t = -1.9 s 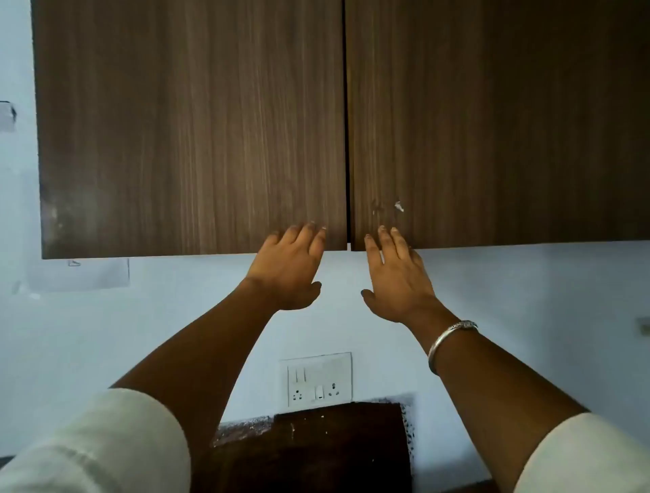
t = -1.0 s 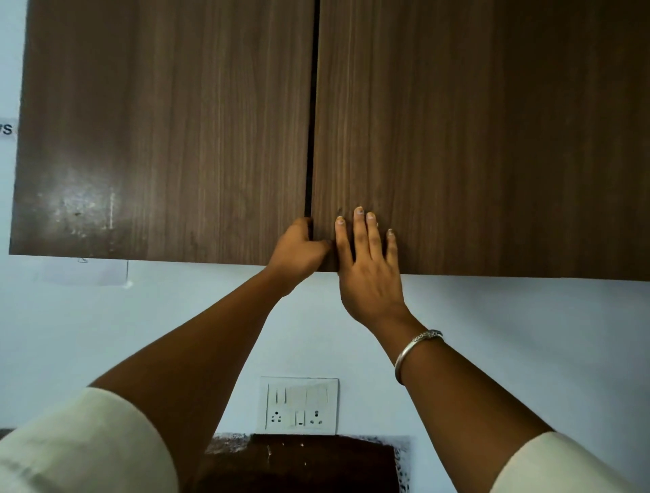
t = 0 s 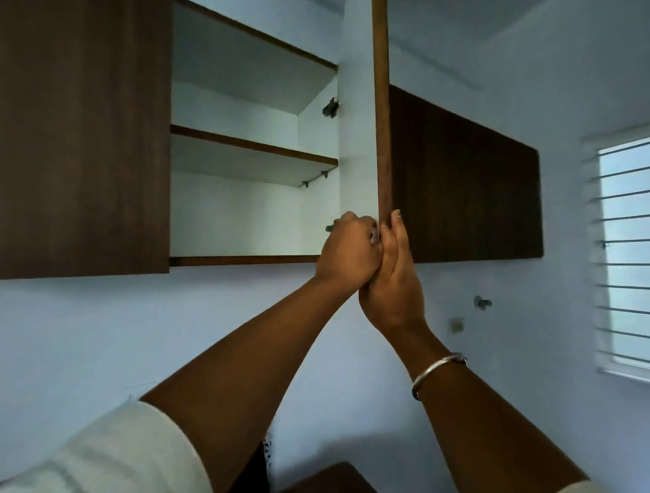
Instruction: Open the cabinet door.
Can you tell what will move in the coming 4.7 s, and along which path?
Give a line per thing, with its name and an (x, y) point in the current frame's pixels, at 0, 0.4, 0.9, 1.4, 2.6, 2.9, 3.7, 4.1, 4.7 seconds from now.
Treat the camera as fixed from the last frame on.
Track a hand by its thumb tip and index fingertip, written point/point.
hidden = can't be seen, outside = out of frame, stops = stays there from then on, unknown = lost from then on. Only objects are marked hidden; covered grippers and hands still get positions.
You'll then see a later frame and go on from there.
wooden cabinet door with white inside: (366, 122) (419, 152) (439, 159) (389, 163) (389, 163) (389, 163) hidden hidden hidden
wooden cabinet door with white inside: (84, 137) (84, 137) (84, 137) (84, 137) (5, 157) (9, 153) outside outside hidden
left hand: (384, 227)/(377, 220) (486, 235)/(456, 192) (524, 238)/(487, 204) (388, 292)/(377, 248) (158, 267)/(178, 241) (161, 265)/(178, 243) (24, 272)/(55, 236) outside unknown
right hand: (355, 265)/(380, 223) (449, 266)/(477, 233) (498, 269)/(519, 239) (387, 295)/(383, 249) (156, 267)/(172, 252) (156, 273)/(164, 263) (4, 292)/(26, 248) outside unknown

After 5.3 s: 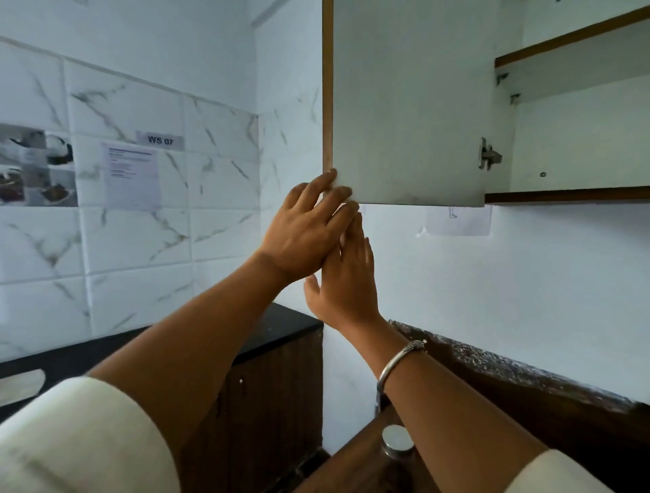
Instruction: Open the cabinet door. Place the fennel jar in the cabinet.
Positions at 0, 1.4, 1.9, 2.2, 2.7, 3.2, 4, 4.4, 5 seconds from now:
fennel jar with silver lid: hidden outside outside outside outside outside (566, 410) (545, 303) (536, 164)
left hand: (342, 215)/(347, 204) outside outside/(446, 471) outside/(486, 473) outside/(520, 468) outside/(532, 459) (574, 472)/(523, 365) (541, 351)/(510, 271) (532, 198)/(506, 151)
right hand: (311, 274)/(329, 226) outside outside outside outside outside (575, 464)/(606, 388) (542, 346)/(593, 281) (531, 195)/(575, 137)

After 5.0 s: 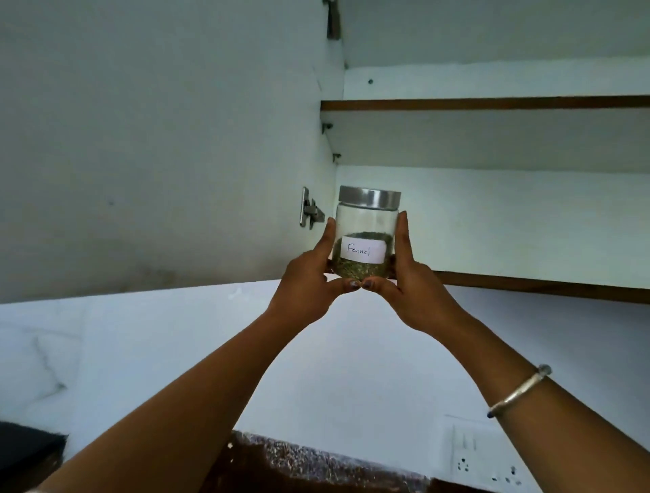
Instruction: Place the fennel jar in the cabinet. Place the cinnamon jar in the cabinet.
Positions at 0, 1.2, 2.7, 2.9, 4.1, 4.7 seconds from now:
left hand: (360, 278)/(332, 210) (351, 285)/(328, 241) outside outside outside unknown
right hand: (360, 275)/(407, 208) (350, 285)/(383, 241) outside outside outside unknown

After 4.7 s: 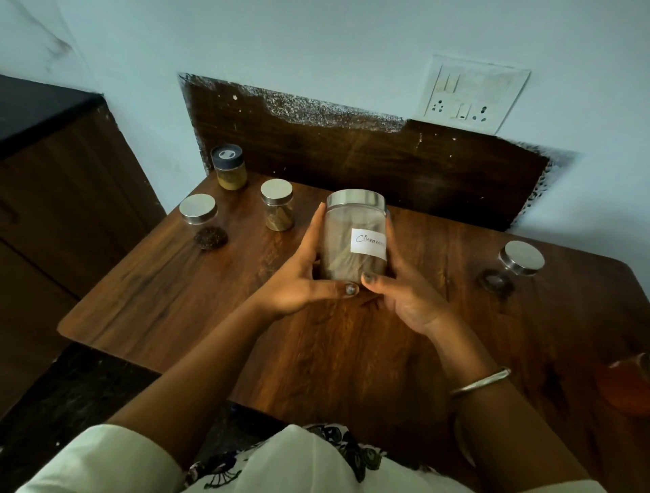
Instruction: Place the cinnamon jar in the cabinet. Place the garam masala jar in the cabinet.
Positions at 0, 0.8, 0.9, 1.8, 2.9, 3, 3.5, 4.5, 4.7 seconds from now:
cinnamon jar with silver lid: (354, 239) (345, 243) (344, 240) outside outside outside outside stops
garam masala jar with gray lid: (521, 438) (521, 438) (521, 438) (521, 438) (521, 438) (521, 438) (521, 438) (521, 438) (530, 454)
left hand: (355, 292)/(323, 204) (341, 286)/(315, 201) (340, 283)/(315, 199) outside outside outside outside (505, 407)/(511, 343) (520, 461)/(511, 377)
right hand: (353, 285)/(369, 220) (342, 288)/(378, 210) (341, 287)/(377, 208) outside outside outside outside (487, 384)/(510, 333) (502, 426)/(500, 376)

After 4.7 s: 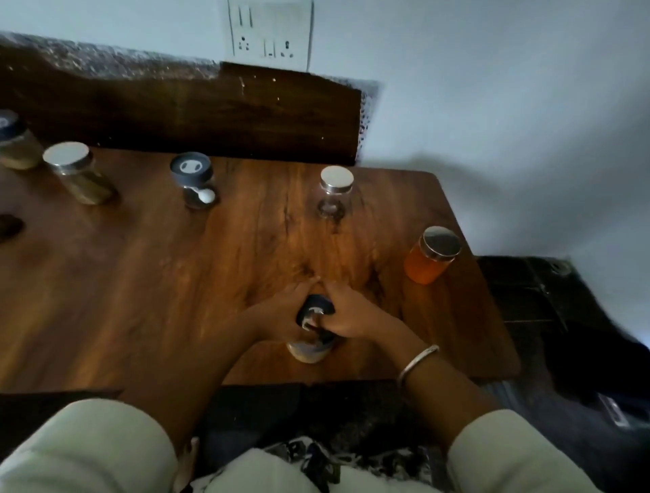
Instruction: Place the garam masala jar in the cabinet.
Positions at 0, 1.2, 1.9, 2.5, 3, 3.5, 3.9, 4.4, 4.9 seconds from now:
garam masala jar with gray lid: (313, 329) (229, 252) (206, 217) (197, 199) (188, 174) (148, 100) outside outside hidden
left hand: (319, 340)/(317, 278) (233, 246)/(193, 183) (216, 231)/(202, 189) (198, 240)/(164, 155) (181, 212)/(149, 139) (154, 154)/(96, 70) outside outside unknown
right hand: (308, 319)/(312, 280) (244, 240)/(258, 210) (210, 233)/(227, 196) (218, 244)/(241, 175) (216, 223)/(244, 150) (174, 162)/(207, 56) outside unknown

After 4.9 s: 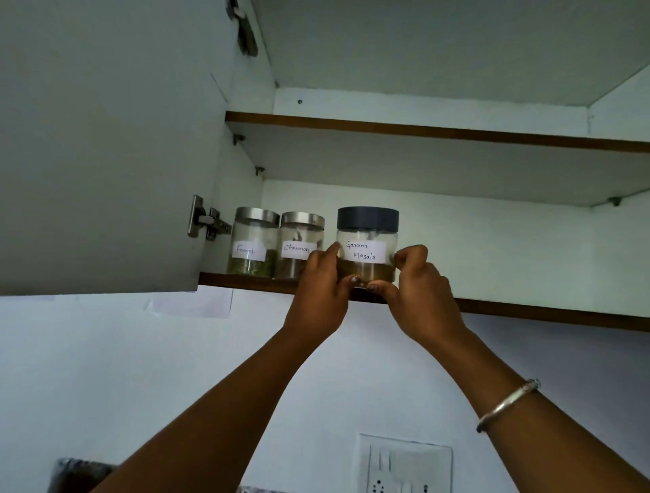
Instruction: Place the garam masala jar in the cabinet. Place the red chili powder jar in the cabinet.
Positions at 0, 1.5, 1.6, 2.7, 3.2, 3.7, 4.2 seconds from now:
garam masala jar with gray lid: (367, 247) (348, 255) (348, 255) hidden hidden hidden hidden
left hand: (351, 272)/(340, 238) (359, 387)/(345, 320) (370, 434)/(356, 357) unknown
right hand: (367, 279)/(398, 254) (337, 401)/(351, 322) (349, 449)/(362, 358) unknown

